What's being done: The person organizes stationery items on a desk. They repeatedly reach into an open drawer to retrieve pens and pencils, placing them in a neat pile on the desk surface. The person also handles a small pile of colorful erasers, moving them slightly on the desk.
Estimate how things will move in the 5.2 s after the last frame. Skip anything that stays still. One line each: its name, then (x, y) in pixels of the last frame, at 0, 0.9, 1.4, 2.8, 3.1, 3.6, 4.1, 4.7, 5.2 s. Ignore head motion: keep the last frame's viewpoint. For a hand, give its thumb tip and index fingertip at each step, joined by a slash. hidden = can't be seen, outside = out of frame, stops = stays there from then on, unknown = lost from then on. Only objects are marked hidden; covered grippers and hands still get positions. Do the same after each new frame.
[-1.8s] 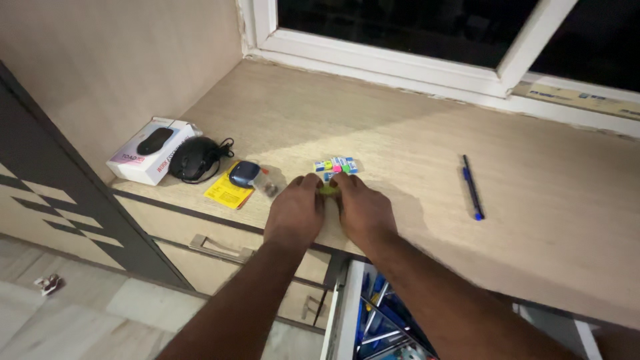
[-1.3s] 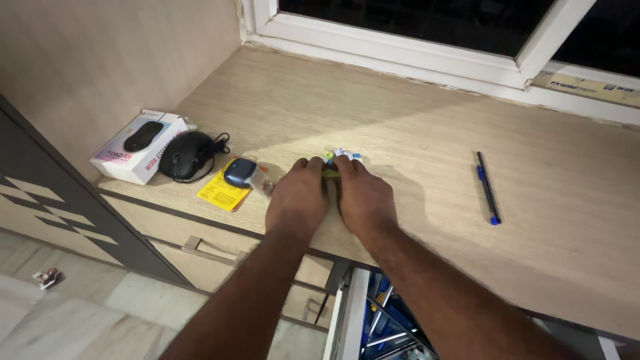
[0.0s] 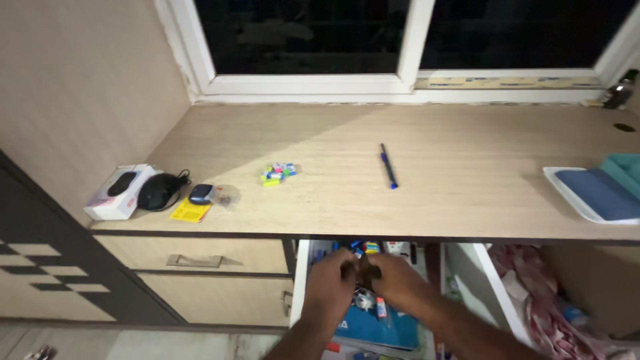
orange eraser with blue and white sleeve: (381, 307) hidden hidden (348, 258) (301, 224) (270, 199) (262, 189) stops
left hand: (350, 268)/(354, 266) (386, 331)/(392, 310) (378, 337)/(391, 314) (334, 268)/(341, 254) (288, 234)/(292, 224) (257, 203)/(256, 198) (248, 191)/(246, 189) (249, 196)/(244, 193) (286, 246)/(286, 244)
right hand: (372, 282)/(366, 274) (391, 330)/(397, 315) (392, 334)/(397, 317) (362, 266)/(353, 252) (307, 229)/(301, 220) (272, 202)/(265, 195) (260, 189)/(256, 182) (274, 197)/(274, 184) (323, 241)/(318, 237)

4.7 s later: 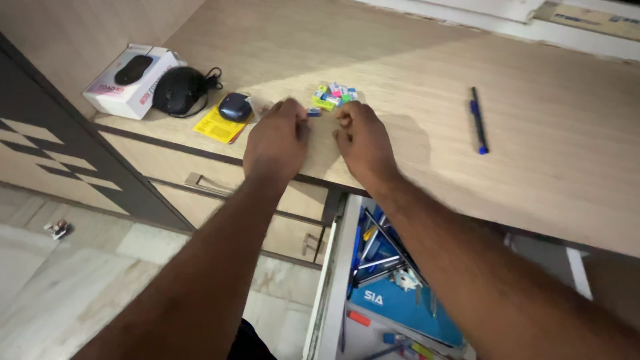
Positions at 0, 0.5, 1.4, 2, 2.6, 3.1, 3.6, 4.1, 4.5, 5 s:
yellow-green eraser: (422, 350) (422, 350) hidden hidden (427, 332) (427, 291) (371, 184) (320, 130) (312, 107) (315, 105)
left hand: (305, 123)/(299, 117) (350, 208)/(352, 207) outside/(427, 352) outside/(423, 353) (415, 357)/(430, 346) (446, 309)/(441, 299) (375, 202)/(375, 180) (306, 133)/(309, 119) (298, 107)/(302, 96) (302, 104)/(302, 92)
right hand: (336, 131)/(340, 113) (394, 210)/(389, 203) (441, 356)/(446, 349) outside outside/(444, 359) (449, 320)/(439, 308) (395, 209)/(393, 200) (331, 154)/(326, 135) (315, 130)/(315, 109) (317, 126)/(317, 101)

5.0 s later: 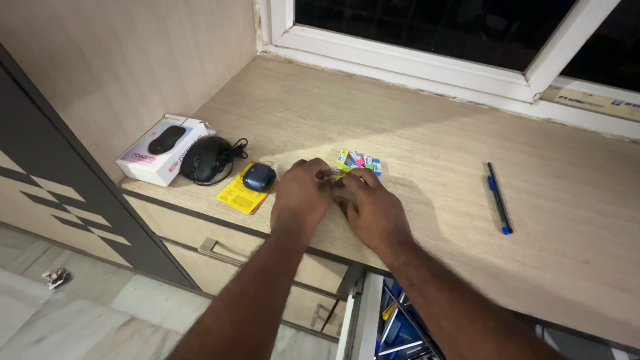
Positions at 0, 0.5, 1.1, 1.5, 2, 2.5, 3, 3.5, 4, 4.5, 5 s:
pink eraser with paper sleeve: outside outside outside outside hidden hidden hidden outside (442, 316) (369, 231) (339, 193)
left hand: (327, 184)/(326, 172) (326, 185)/(329, 180) (376, 285)/(387, 270) outside outside outside outside outside outside/(473, 349) (369, 256)/(378, 242) (342, 212)/(344, 183)
right hand: (341, 206)/(341, 181) (350, 215)/(343, 199) (405, 312)/(383, 281) outside outside outside outside outside outside (408, 269)/(400, 261) (362, 217)/(354, 202)

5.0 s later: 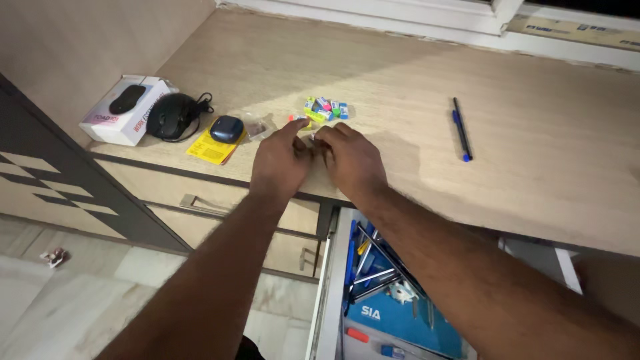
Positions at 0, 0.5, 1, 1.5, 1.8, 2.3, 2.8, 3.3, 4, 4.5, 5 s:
pink eraser with paper sleeve: (311, 139) (311, 122) (314, 122) stops
blue eraser with paper sleeve: (392, 352) (392, 352) (392, 352) (392, 352) (392, 352) (392, 352) hidden hidden (422, 323) (387, 232) (344, 165)
left hand: (307, 150)/(308, 121) (307, 137)/(306, 116) (306, 135)/(304, 120) (352, 187)/(354, 186) (386, 280)/(389, 268) (391, 338)/(394, 326) (385, 339)/(385, 330) (403, 329)/(403, 327) (417, 342)/(418, 330) (384, 244)/(394, 231) (299, 175)/(304, 161)
right hand: (326, 152)/(317, 138) (321, 133)/(316, 123) (325, 149)/(323, 124) (362, 225)/(357, 198) (400, 307)/(392, 288) (418, 355)/(412, 346) outside/(415, 359) outside (440, 359)/(444, 335) (415, 261)/(406, 248) (354, 177)/(341, 170)

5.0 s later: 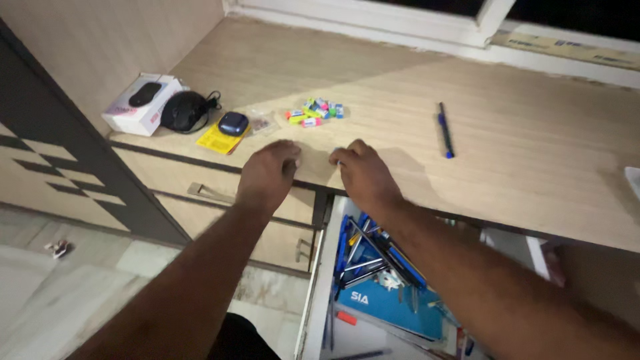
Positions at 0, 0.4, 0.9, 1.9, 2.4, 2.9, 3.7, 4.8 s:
blue eraser with paper sleeve: (334, 158) (313, 125) (310, 123) (304, 118) stops
plain orange eraser: (346, 318) (346, 318) (346, 318) (346, 318) (346, 318) hidden hidden (383, 277)
left hand: (293, 164)/(298, 152) (293, 143)/(291, 129) (297, 135)/(292, 113) (299, 158)/(309, 140) (379, 284)/(383, 272) (359, 318)/(361, 316) (367, 331)/(365, 332) (387, 289)/(396, 274)
right hand: (342, 167)/(331, 161) (323, 145)/(310, 131) (311, 132)/(299, 115) (343, 173)/(337, 152) (394, 252)/(385, 227) (380, 321)/(378, 315) (385, 342)/(383, 333) (404, 305)/(403, 284)

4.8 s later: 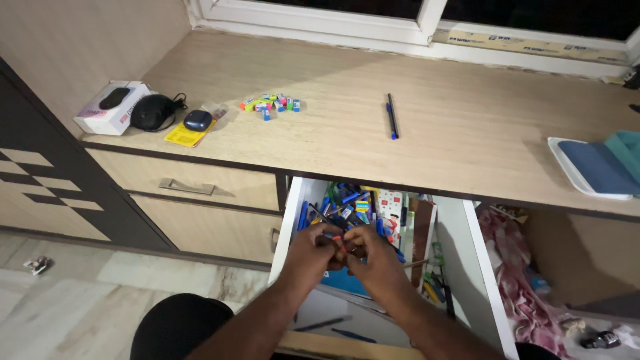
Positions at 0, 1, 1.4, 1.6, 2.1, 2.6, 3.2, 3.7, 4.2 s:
plain orange eraser: (338, 242) (290, 136) (274, 116) stops
left hand: (335, 246)/(344, 234) (263, 146)/(263, 136) (254, 125)/(254, 121) (257, 121)/(251, 114) (258, 122)/(253, 112) (256, 116)/(257, 113) (304, 161)/(307, 162) (349, 244)/(355, 237) (339, 262)/(351, 245)
right hand: (349, 258)/(348, 240) (287, 148)/(282, 137) (272, 128)/(266, 117) (275, 126)/(263, 111) (273, 124)/(263, 109) (281, 136)/(272, 117) (346, 192)/(341, 154) (378, 245)/(369, 227) (378, 272)/(370, 260)

